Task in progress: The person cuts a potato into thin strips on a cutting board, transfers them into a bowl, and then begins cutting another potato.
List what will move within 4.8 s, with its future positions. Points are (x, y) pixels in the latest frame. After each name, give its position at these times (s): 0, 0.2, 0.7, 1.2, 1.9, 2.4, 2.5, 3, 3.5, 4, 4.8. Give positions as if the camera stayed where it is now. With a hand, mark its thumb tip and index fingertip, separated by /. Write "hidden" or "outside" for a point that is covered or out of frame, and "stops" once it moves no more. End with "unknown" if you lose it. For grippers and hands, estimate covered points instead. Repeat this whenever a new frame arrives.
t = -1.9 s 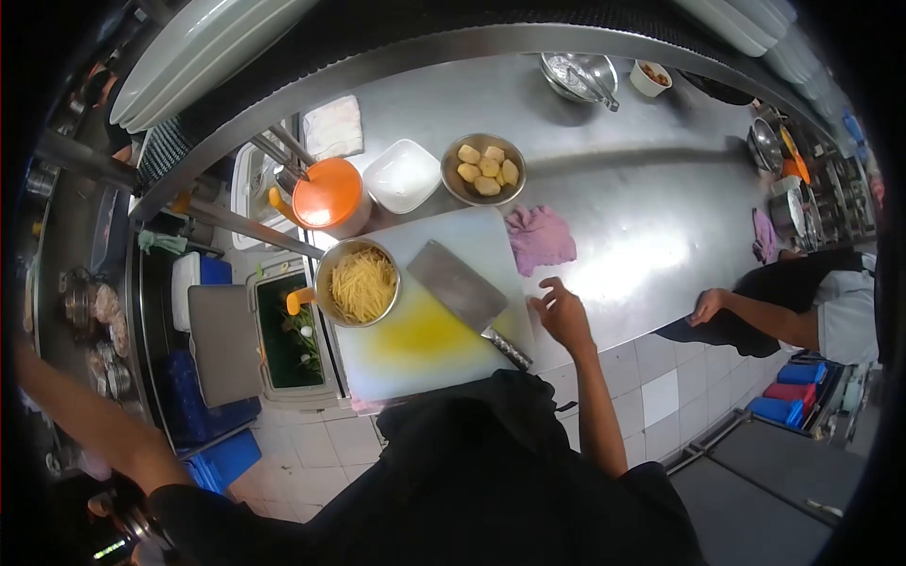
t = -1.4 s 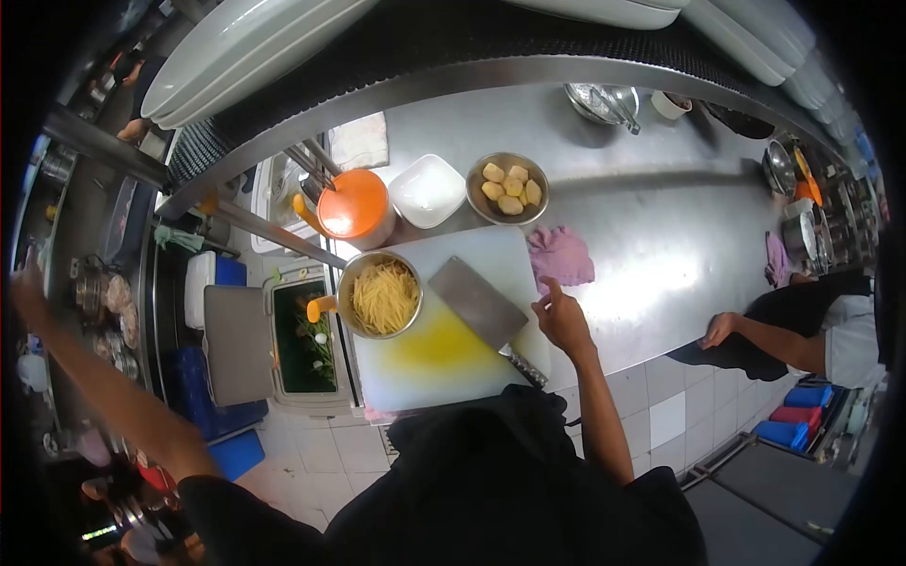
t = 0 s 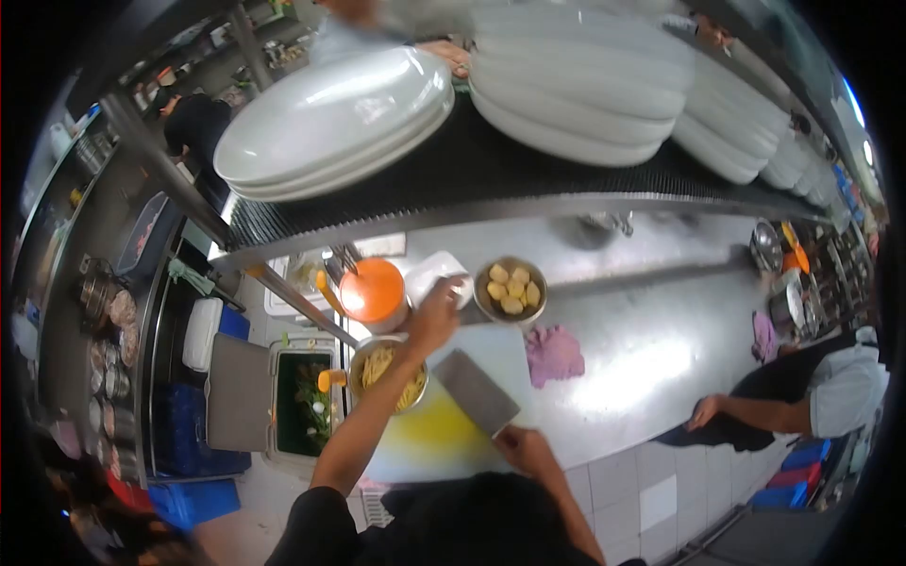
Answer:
peeled potato piece: hidden hidden hidden hidden hidden (518, 289) (499, 314) (421, 449) (430, 442) (440, 436) (440, 436)
left hand: (459, 296)/(464, 280) (491, 281)/(501, 262) (493, 278)/(494, 269) (513, 305)/(523, 289) (515, 309)/(524, 293) (530, 301)/(525, 269) (508, 330)/(505, 297) (433, 443)/(427, 425) (447, 449)/(450, 431) (378, 471)/(375, 467) (412, 549)/(399, 549)
right hand: (495, 439)/(502, 437) (481, 445)/(489, 442) (494, 440)/(500, 438) (495, 436)/(501, 434) (514, 438)/(518, 437) (510, 439)/(516, 437) (505, 441)/(511, 438) (500, 443)/(506, 439) (535, 502)/(579, 507) (442, 507)/(444, 507) (476, 535)/(479, 528)

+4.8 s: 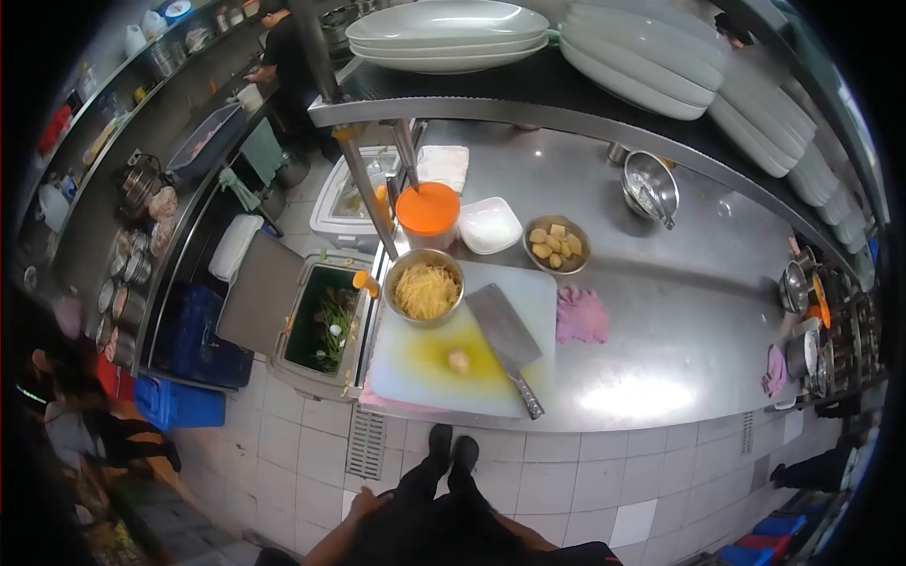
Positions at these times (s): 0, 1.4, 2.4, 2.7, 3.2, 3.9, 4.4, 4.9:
steel cleaver: (505, 330) (505, 330) (505, 330) (505, 330) (505, 330) (526, 334) (542, 359) (541, 353)
peeled potato piece: (459, 361) (459, 361) (459, 361) (459, 361) (459, 361) (457, 360) (498, 373) (499, 370)
left hand: (389, 491)/(374, 489) (405, 455)/(397, 443) (402, 396)/(407, 400) (411, 355)/(412, 350) (421, 352)/(418, 348) (465, 371)/(460, 344) (500, 385)/(505, 361) (489, 362)/(483, 343)
right hand: (457, 492)/(462, 487) (498, 479)/(507, 491) (497, 474)/(501, 475) (480, 381)/(489, 378) (439, 362)/(468, 299) (529, 376)/(541, 369) (543, 400)/(551, 396) (541, 399)/(551, 384)

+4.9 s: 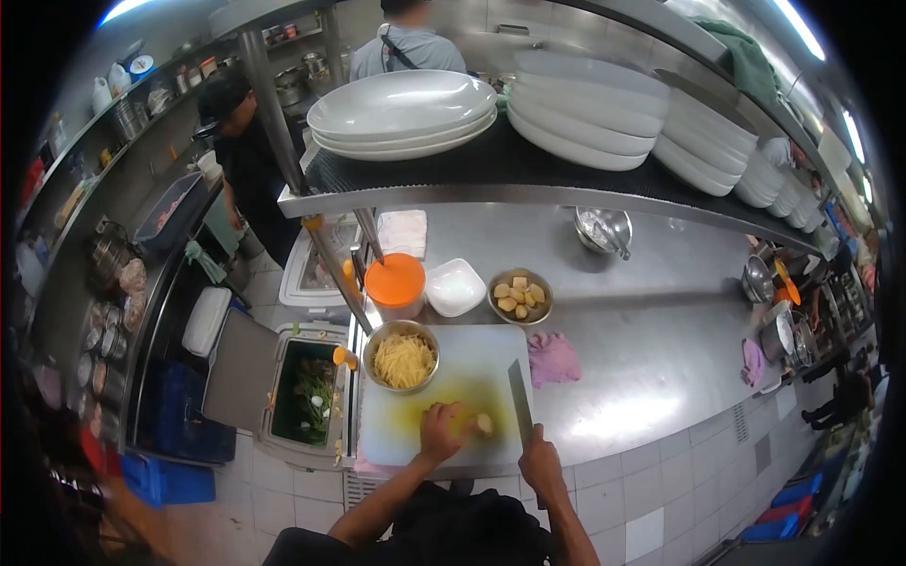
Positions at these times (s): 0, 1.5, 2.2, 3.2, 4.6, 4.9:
steel cleaver: (521, 402) (510, 417) (508, 386) stops
left hand: (473, 418)/(464, 401) (378, 424)/(377, 423) (495, 475)/(494, 470) (407, 386)/(411, 382) (406, 363)/(409, 358) (389, 355)/(393, 353)
right hand: (528, 444)/(535, 428) (520, 459)/(522, 446) (532, 424)/(531, 404) stops

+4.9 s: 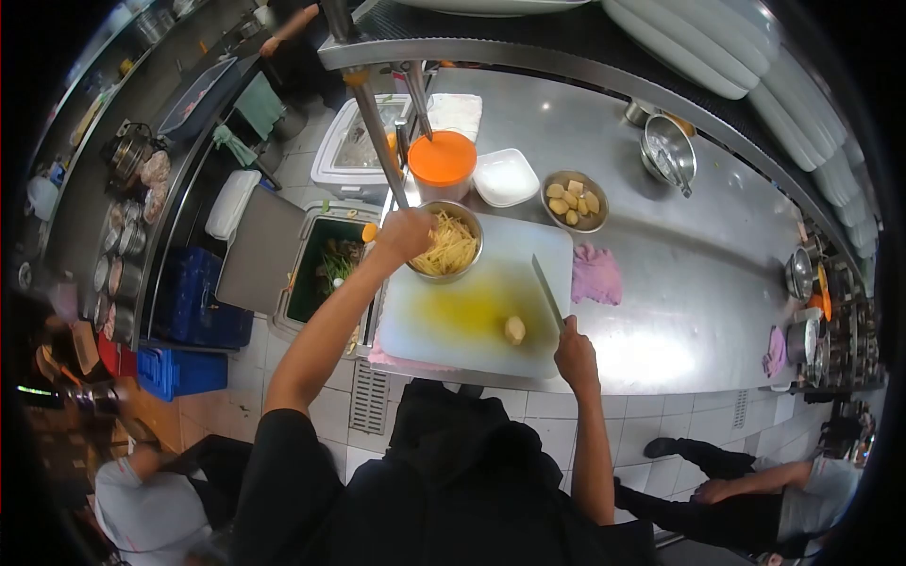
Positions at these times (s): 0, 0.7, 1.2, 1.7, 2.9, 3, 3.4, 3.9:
left hand: (425, 238)/(430, 236) (440, 233)/(446, 229) (434, 243)/(430, 239) (429, 224)/(431, 216) (473, 284)/(476, 271) (474, 308)/(479, 299) (455, 313)/(456, 300) (454, 312)/(453, 298)
right hand: (564, 335)/(567, 324) (569, 335)/(569, 324) (565, 332)/(568, 323) (561, 346)/(569, 338) (546, 347)/(548, 321) (545, 343)/(546, 315) (579, 238)/(579, 230) (579, 198)/(579, 194)

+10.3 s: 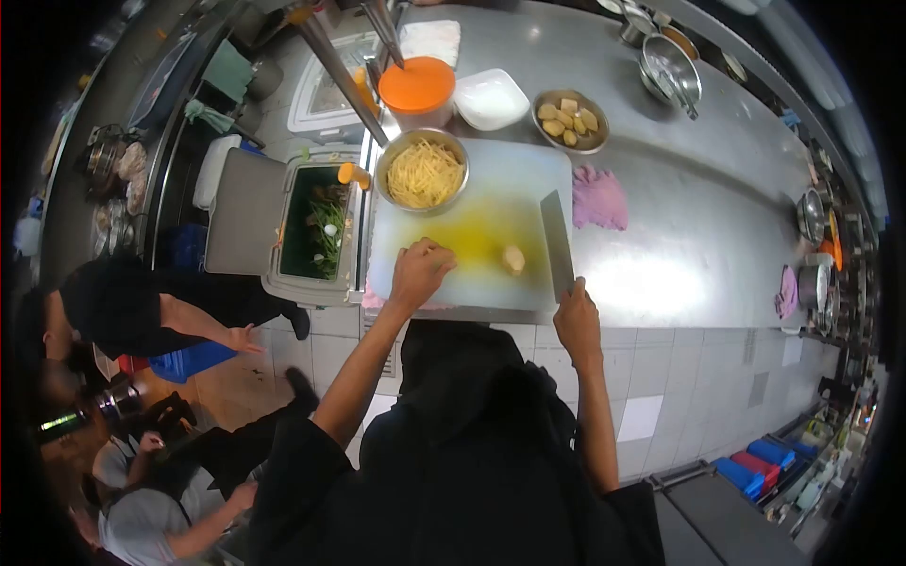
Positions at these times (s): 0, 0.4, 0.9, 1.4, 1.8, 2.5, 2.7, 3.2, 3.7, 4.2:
steel cleaver: (558, 245) (556, 238) (556, 236) (544, 258) (531, 271) (531, 278) (526, 265) (529, 270) stops
left hand: (450, 262)/(447, 254) (453, 241)/(449, 237) (445, 181)/(438, 170) (517, 260)/(519, 253) stops
right hand: (565, 292)/(573, 285) (564, 293)/(570, 274) (563, 292)/(576, 261) (550, 310)/(557, 299) (541, 342)/(545, 316) (539, 337)/(543, 324) (534, 330)/(537, 311) (537, 335)/(541, 317) stops

